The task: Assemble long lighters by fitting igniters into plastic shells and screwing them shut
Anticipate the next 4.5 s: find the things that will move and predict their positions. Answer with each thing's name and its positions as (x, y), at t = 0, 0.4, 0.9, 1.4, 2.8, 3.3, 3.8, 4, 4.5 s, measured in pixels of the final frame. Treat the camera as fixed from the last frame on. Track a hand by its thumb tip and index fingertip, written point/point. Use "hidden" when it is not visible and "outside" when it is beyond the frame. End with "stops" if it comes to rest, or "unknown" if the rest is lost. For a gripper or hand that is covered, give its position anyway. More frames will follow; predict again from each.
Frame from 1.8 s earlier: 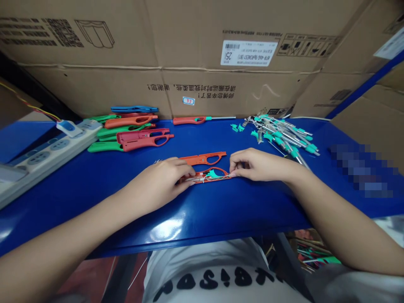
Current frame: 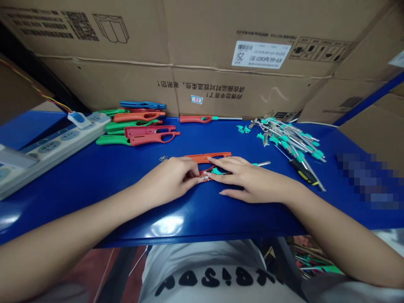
left hand: (204, 178)/(198, 181) (206, 178)/(202, 180) (205, 177)/(199, 181) (208, 178)/(202, 181) (205, 179)/(201, 181) (205, 178)/(206, 180) (205, 178)/(206, 178) (204, 170)/(204, 173) (208, 181)/(215, 179)
right hand: (224, 194)/(207, 179) (224, 194)/(205, 178) (224, 196)/(206, 180) (224, 199)/(207, 180) (221, 191)/(207, 176) (222, 185)/(209, 179) (229, 179)/(218, 175) (233, 177)/(228, 176) (232, 177)/(230, 179)

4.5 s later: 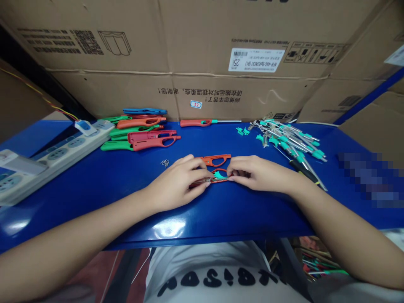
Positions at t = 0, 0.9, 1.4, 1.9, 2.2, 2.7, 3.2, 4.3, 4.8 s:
left hand: (209, 183)/(215, 181) (207, 182)/(222, 182) (208, 182)/(219, 182) (207, 182)/(219, 181) (205, 182)/(218, 182) (203, 186)/(217, 181) (204, 182)/(219, 182) (198, 168)/(210, 154) (201, 173)/(205, 164)
right hand: (232, 178)/(230, 180) (228, 175)/(228, 176) (231, 173)/(230, 175) (232, 174)/(230, 175) (232, 173)/(230, 174) (227, 176)/(230, 176) (226, 176)/(231, 177) (229, 155)/(226, 153) (223, 175)/(216, 160)

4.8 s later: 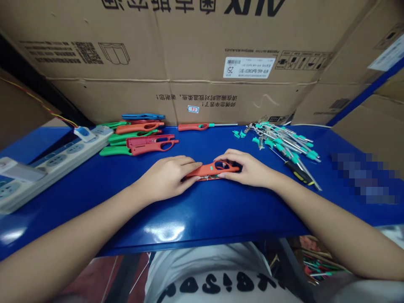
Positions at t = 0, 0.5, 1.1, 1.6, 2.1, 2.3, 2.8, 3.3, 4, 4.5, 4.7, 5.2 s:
orange lighter shell with igniter and metal tube: (211, 178) (211, 178) (210, 173) (212, 166) (211, 176) (211, 176) (210, 175) (211, 171) (208, 166) (206, 175) (206, 176) (215, 177)
orange lighter cover half: (211, 169) (209, 174) (209, 169) (211, 163) (209, 173) (209, 173) (208, 172) (209, 169) (205, 165) (200, 171) (200, 173) (210, 176)
left hand: (199, 176)/(203, 167) (196, 182)/(199, 175) (201, 177)/(201, 171) (201, 172)/(199, 168) (206, 182)/(207, 171) (207, 182)/(210, 172) (207, 181)/(209, 173) (205, 179)/(206, 171) (198, 173)/(200, 169) (207, 175)/(201, 188) (205, 179)/(199, 187) (206, 186)/(205, 170)
right hand: (220, 177)/(214, 163) (219, 181)/(213, 169) (222, 175)/(221, 171) (225, 167)/(228, 163) (221, 171)/(225, 173) (221, 176)/(214, 168) (219, 177)/(213, 173) (224, 170)/(224, 171) (230, 164)/(226, 162) (227, 172)/(219, 172) (226, 175)/(219, 176) (233, 174)/(235, 172)

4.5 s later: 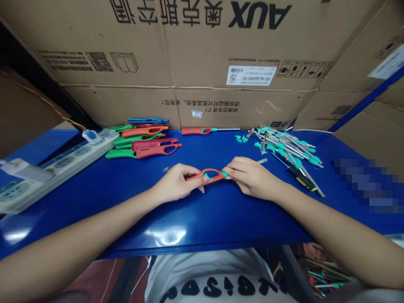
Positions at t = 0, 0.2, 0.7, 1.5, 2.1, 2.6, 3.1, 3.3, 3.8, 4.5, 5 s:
orange lighter shell with igniter and metal tube: (209, 178) (209, 180) (217, 181) (227, 182) stops
orange lighter cover half: (203, 175) (203, 177) (213, 179) (222, 182) stops
black and yellow screwdriver: (300, 176) (300, 176) (295, 169) (289, 161) (196, 167) (194, 164) (232, 141) (234, 144) (234, 146) stops
small metal screw: hidden hidden hidden hidden hidden (169, 164) (196, 143) (196, 148) (193, 152) (199, 158) (196, 155)
left hand: (210, 179)/(204, 191) (208, 183)/(202, 191) (209, 190)/(208, 174) (211, 192)/(216, 182) (214, 197)/(218, 188) (213, 197)/(219, 189) (207, 170)/(211, 163) (200, 159)/(205, 156) (195, 152)/(200, 155) (199, 158)/(198, 156) (199, 158)/(199, 158)
right hand: (230, 176)/(222, 177) (228, 179)/(222, 180) (236, 179)/(238, 176) (287, 165)/(296, 164) (204, 163)/(204, 164) (203, 159)/(203, 160) (241, 137)/(242, 142) (242, 138)/(244, 144) (241, 140)/(239, 144) stops

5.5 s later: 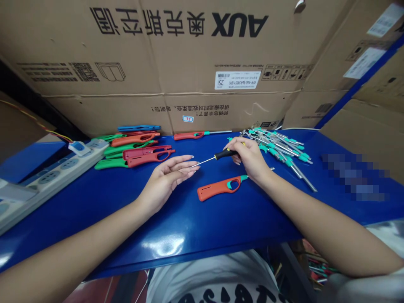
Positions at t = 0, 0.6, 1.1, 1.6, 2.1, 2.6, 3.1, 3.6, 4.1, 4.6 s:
orange lighter shell with igniter and metal tube: (222, 188) (222, 188) (222, 188) (222, 188) (222, 188) (222, 188) (222, 188) (219, 189) (214, 191) (213, 193)
black and yellow screwdriver: (223, 154) (223, 154) (224, 153) (223, 154) (223, 154) (223, 155) (211, 148) (207, 148) (205, 157) (204, 162)
small metal screw: (194, 166) (195, 165) (191, 166) (191, 168) (191, 168) (192, 169) (198, 183) (203, 192) (198, 192) (199, 193)
left hand: (192, 171)/(193, 157) (195, 173)/(194, 158) (195, 172)/(193, 160) (195, 171)/(193, 168) (194, 171)/(193, 170) (194, 172)/(193, 172) (201, 185)/(201, 186) (211, 198)/(210, 193) (207, 202)/(212, 188) (205, 202)/(211, 190)
right hand: (230, 146)/(228, 151) (230, 146)/(227, 150) (232, 145)/(228, 150) (230, 146)/(228, 151) (231, 146)/(228, 151) (230, 147)/(228, 151) (201, 151)/(200, 132) (196, 164)/(201, 125) (196, 171)/(201, 137) (196, 176)/(198, 145)

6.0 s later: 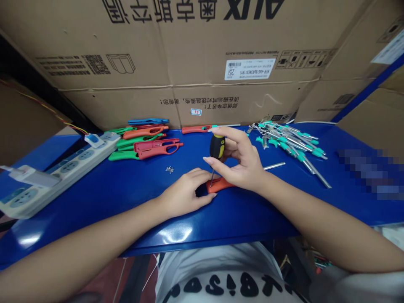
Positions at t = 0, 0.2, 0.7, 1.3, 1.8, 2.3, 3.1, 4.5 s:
black and yellow screwdriver: (217, 151) (215, 153) (210, 153) (215, 152) (222, 152) (222, 157) (226, 155) (219, 152)
right hand: (208, 163)/(212, 132) (207, 166)/(210, 135) (210, 167)/(202, 135) (208, 161)/(204, 138) (212, 153)/(209, 136) (211, 159)/(207, 143) (213, 157)/(209, 142) (219, 142)/(207, 129)

